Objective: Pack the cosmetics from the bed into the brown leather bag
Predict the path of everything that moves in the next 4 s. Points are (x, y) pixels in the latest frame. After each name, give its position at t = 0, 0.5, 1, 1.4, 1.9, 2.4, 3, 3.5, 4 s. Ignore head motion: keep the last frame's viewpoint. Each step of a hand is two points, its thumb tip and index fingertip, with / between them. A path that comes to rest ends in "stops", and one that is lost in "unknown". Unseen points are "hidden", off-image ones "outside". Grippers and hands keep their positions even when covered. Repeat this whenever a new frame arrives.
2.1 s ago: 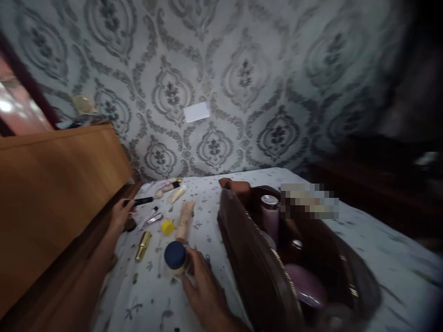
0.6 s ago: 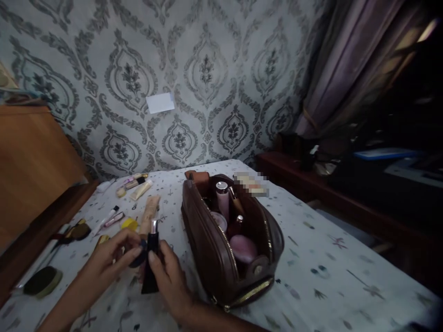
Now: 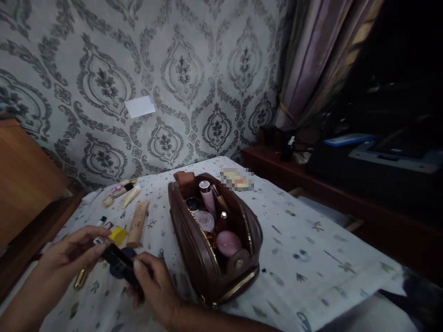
black tube with silver cap: (119, 261) (137, 203) (215, 186) (224, 195) (222, 197) stops
left hand: (107, 242)/(109, 233) (112, 186)/(104, 184) (211, 180)/(208, 173) (215, 187)/(222, 184) (209, 188)/(217, 189) (211, 185)/(219, 186) (206, 187)/(215, 184) (203, 185)/(220, 184) (203, 190)/(220, 186)
right hand: (137, 258)/(130, 274) (149, 245)/(129, 268) (147, 245)/(126, 275) (145, 247)/(125, 277) (141, 246)/(129, 280) (138, 250)/(128, 280) (140, 253)/(129, 280) (142, 254)/(129, 278) (135, 252)/(128, 280)

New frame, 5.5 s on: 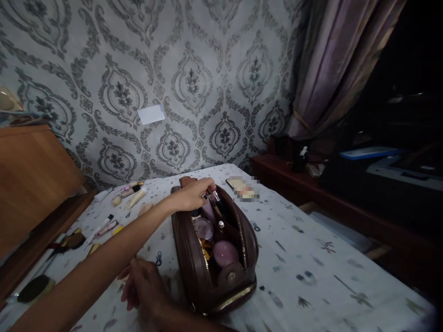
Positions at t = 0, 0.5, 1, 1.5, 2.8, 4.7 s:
left hand: (201, 202)/(214, 194) (208, 200)/(212, 192) (173, 195)/(179, 193) (95, 245)/(101, 241) (112, 225)/(116, 219) (103, 196)/(100, 194)
right hand: (134, 251)/(118, 279) (136, 254)/(122, 278) (131, 257)/(127, 282) (124, 260)/(127, 268) (127, 259)/(126, 271) unknown

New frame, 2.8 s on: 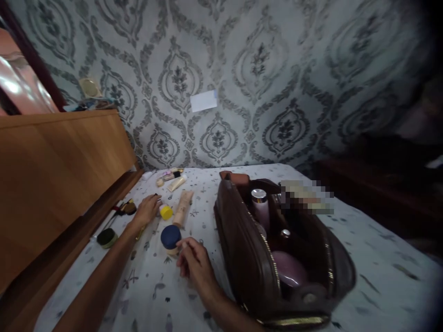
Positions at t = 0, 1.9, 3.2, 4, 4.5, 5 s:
white tube with silver cap: (147, 176) (149, 174) (151, 173) (168, 226) (166, 232) (165, 232)
left hand: (159, 203)/(162, 198) (150, 176)/(147, 173) (159, 181)/(158, 178) (184, 239)/(179, 228) (158, 219)/(169, 214) (159, 221)/(156, 202)

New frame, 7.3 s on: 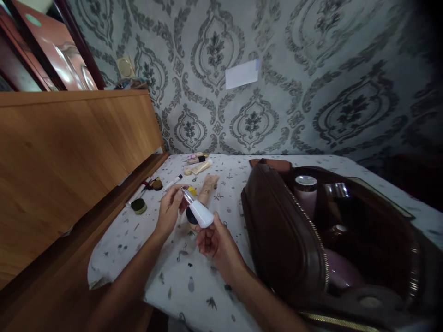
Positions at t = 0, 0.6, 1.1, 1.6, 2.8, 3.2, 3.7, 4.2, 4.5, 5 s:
white tube with silver cap: (198, 209) (206, 205) (247, 182) (363, 187) (346, 237) (338, 227) (348, 257) (345, 265) (347, 268) (347, 257)
left hand: (183, 188)/(189, 188) (206, 179)/(203, 181) (253, 157)/(237, 153) (365, 146)/(337, 139) (343, 227)/(342, 230) (333, 232)/(332, 235) (338, 254)/(348, 261) (341, 280)/(345, 268) (337, 273)/(345, 270) (358, 280)/(345, 262)
right hand: (215, 210)/(197, 229) (219, 207)/(199, 221) (232, 205)/(204, 221) (225, 205)/(200, 222) (215, 212)/(192, 229) (212, 216)/(186, 228) unknown

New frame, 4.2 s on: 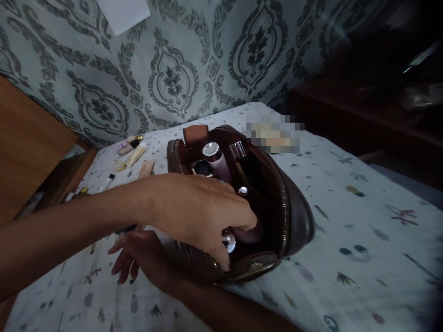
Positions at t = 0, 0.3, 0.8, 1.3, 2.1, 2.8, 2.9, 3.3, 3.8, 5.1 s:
white tube with silver cap: (228, 243) (229, 245) (228, 234) (227, 243) (230, 249) (231, 233) (231, 232) (225, 242) (225, 242) hidden
left hand: (225, 260)/(229, 244) (223, 253)/(228, 247) (234, 258)/(231, 236) (218, 238)/(234, 247) (220, 245)/(235, 243) (233, 252)/(231, 231) (236, 251)/(230, 228) (238, 216)/(229, 212) (108, 164)/(114, 160) (114, 207)/(121, 204)
right hand: (118, 231)/(107, 256) (114, 236)/(109, 256) (115, 232)/(108, 256) (111, 236)/(110, 257) (111, 240)/(110, 258) (108, 241)/(109, 259) (108, 241)/(110, 259) (108, 241)/(110, 259) (111, 243)/(113, 257) (106, 244)/(112, 255)

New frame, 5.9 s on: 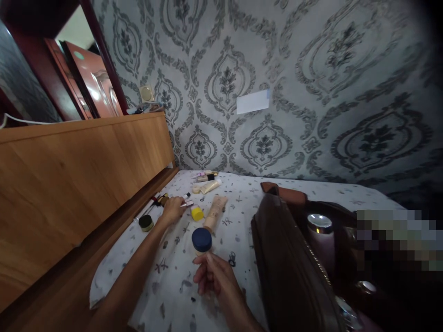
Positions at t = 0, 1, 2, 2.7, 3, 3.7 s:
foundation bottle with black cap: (206, 178) (206, 178) (197, 183) (209, 255) stops
left hand: (184, 207)/(185, 206) (193, 193)/(192, 192) (199, 189)/(203, 194) (204, 228)/(219, 226) (193, 215)/(218, 231) (198, 226)/(212, 226)
right hand: (208, 252)/(194, 263) (210, 252)/(194, 264) (213, 248)/(196, 257) (204, 255)/(200, 256) (196, 261)/(192, 243) (203, 255)/(200, 266)

